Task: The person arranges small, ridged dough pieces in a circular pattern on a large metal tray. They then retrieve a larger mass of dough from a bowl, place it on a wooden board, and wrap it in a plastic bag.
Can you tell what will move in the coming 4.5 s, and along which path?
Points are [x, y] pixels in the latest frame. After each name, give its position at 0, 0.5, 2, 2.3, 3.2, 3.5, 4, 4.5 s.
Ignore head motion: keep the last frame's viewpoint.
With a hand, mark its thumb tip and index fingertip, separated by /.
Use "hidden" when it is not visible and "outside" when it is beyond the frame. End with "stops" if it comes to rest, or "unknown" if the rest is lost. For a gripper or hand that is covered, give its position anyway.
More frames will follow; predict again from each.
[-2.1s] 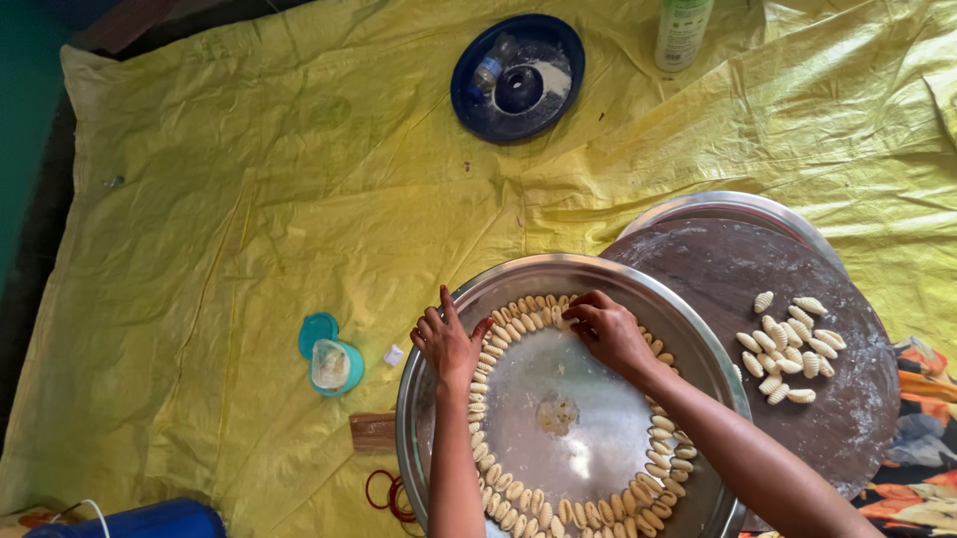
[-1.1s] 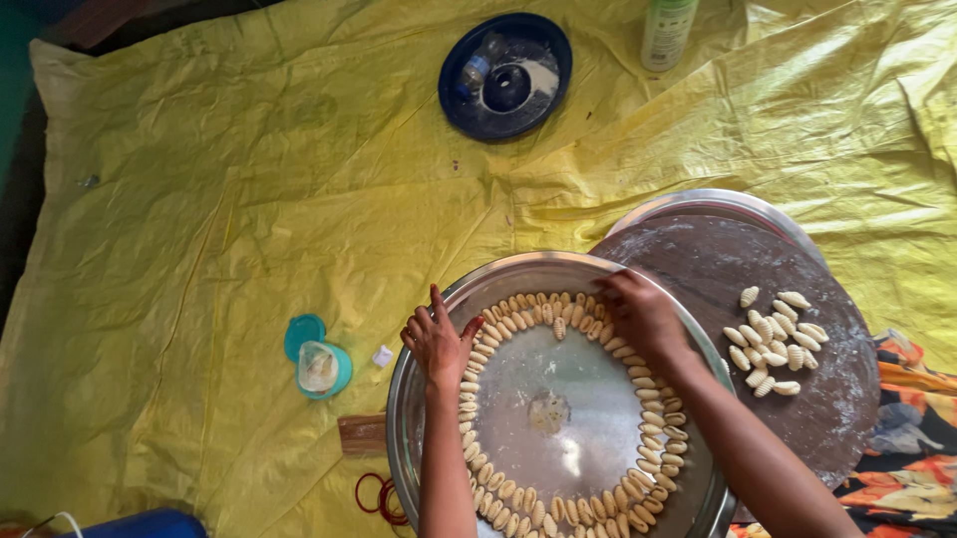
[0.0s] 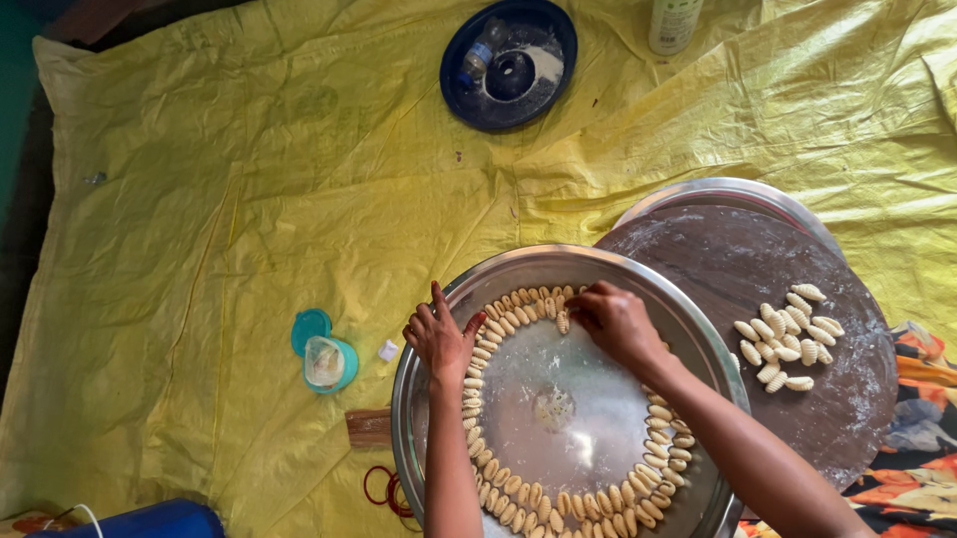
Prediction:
ridged dough piece: [573, 311] [571, 325] [574, 332] stops
ridged dough piece: hidden hidden [711, 282] [589, 314] [583, 342] stops
right hand: [570, 312]/[565, 304] [576, 329]/[571, 318] [709, 280]/[721, 272] [592, 310]/[588, 301] [595, 327]/[591, 322] [708, 286]/[708, 280] [745, 380]/[734, 357] [759, 346]/[760, 327]

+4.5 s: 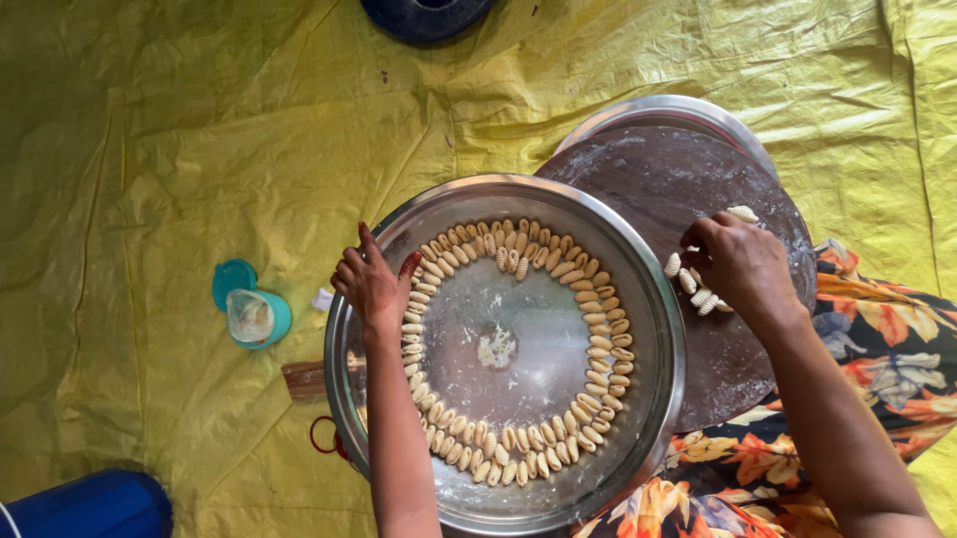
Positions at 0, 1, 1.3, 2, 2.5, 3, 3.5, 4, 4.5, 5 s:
ridged dough piece: [691, 250] [548, 243] [528, 272] [525, 282] [528, 268] stops
ridged dough piece: hidden hidden hidden hidden hidden hidden hidden [702, 260] [557, 238] [534, 260]
right hand: [692, 261]/[694, 242] [550, 248]/[552, 236] [540, 274]/[525, 262] [536, 275]/[520, 266] [543, 252]/[532, 243] [663, 301]/[648, 268] [646, 285]/[646, 231] [687, 285]/[690, 250] [563, 245]/[554, 234] [550, 276]/[525, 249]

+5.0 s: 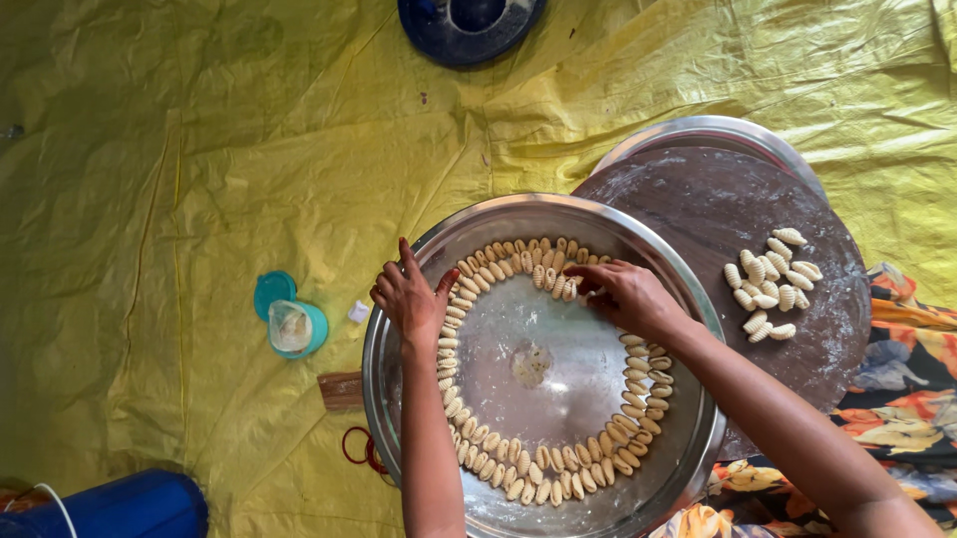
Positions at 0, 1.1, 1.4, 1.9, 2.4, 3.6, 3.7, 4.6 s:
ridged dough piece: [577, 282] [580, 301] stops
right hand: [593, 300]/[569, 271] [586, 292]/[571, 268] [582, 289]/[572, 269] [586, 291]/[565, 269] [594, 295]/[550, 267] [570, 310]/[545, 308] [571, 308]/[545, 304] [561, 290]/[527, 266]

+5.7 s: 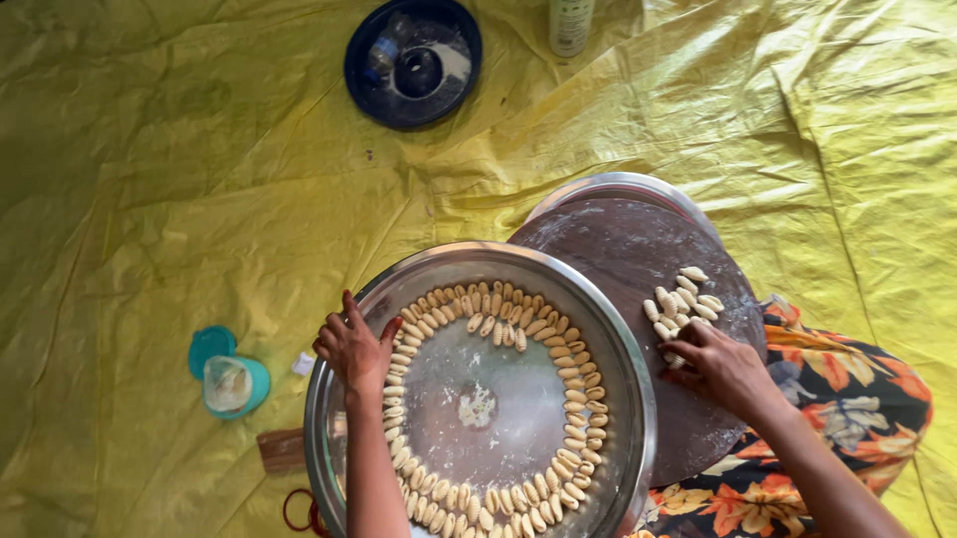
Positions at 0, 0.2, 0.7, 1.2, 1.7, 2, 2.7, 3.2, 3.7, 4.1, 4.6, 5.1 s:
ridged dough piece: [676, 360] [673, 353] [672, 357] [527, 340] [528, 355] stops
ridged dough piece: [668, 354] [668, 354] [668, 354] [668, 354] [668, 354] [668, 354] [669, 357] [552, 334] [541, 360] [541, 359] [530, 360] [545, 360]
right hand: [669, 373]/[662, 343] [662, 364]/[664, 345] [677, 351]/[676, 342] [528, 334]/[528, 331] [535, 348]/[531, 340] [534, 347]/[534, 343] [677, 370]/[660, 351] [555, 341]/[558, 325] [542, 360]/[543, 353] [546, 357]/[550, 348] [523, 376]/[517, 363] [560, 348]/[558, 337]

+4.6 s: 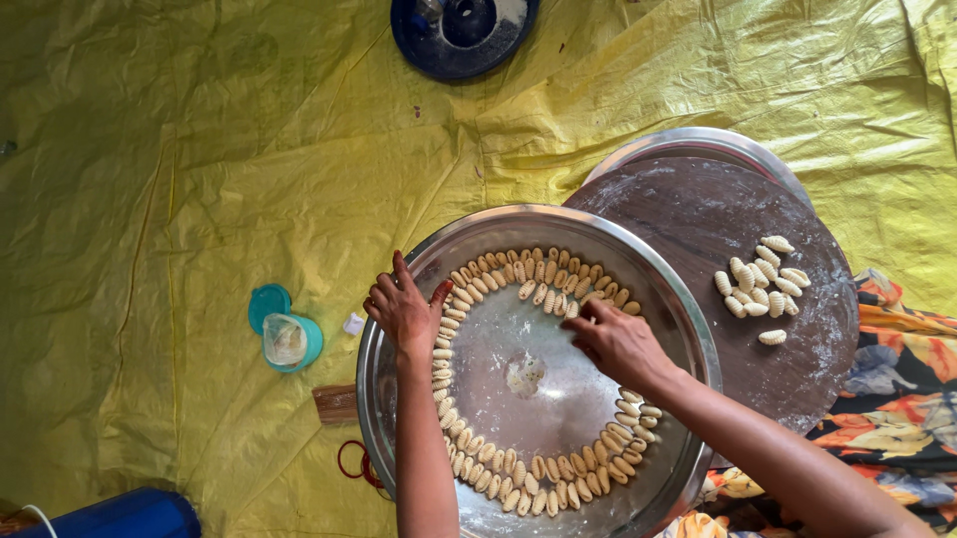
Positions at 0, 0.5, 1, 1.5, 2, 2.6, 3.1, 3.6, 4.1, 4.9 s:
ridged dough piece: [772, 336] [772, 336] [773, 343] [613, 329] [607, 340] stops
right hand: [573, 340]/[566, 327] [613, 314]/[612, 303] [773, 355]/[765, 332] [613, 340]/[607, 328] [616, 353]/[604, 336] [603, 343]/[609, 313] [596, 355]/[603, 314] [602, 344]/[581, 333] [705, 283]/[698, 273] [708, 283]/[718, 273]

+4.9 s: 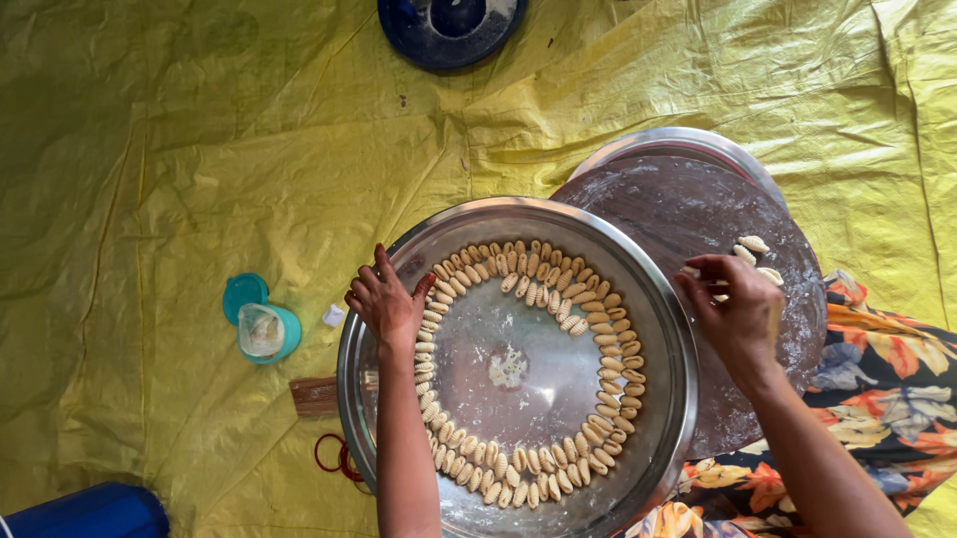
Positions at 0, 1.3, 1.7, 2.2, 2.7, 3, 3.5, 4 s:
ridged dough piece: [689, 272] [576, 333] [579, 338] [584, 345] [587, 344] [585, 338] stops
right hand: [679, 277]/[689, 267] [558, 332]/[590, 317] [565, 330]/[575, 309] [575, 315]/[573, 305] [586, 350]/[581, 322] [595, 340]/[576, 322] [593, 329]/[572, 311] [747, 322]/[736, 293]

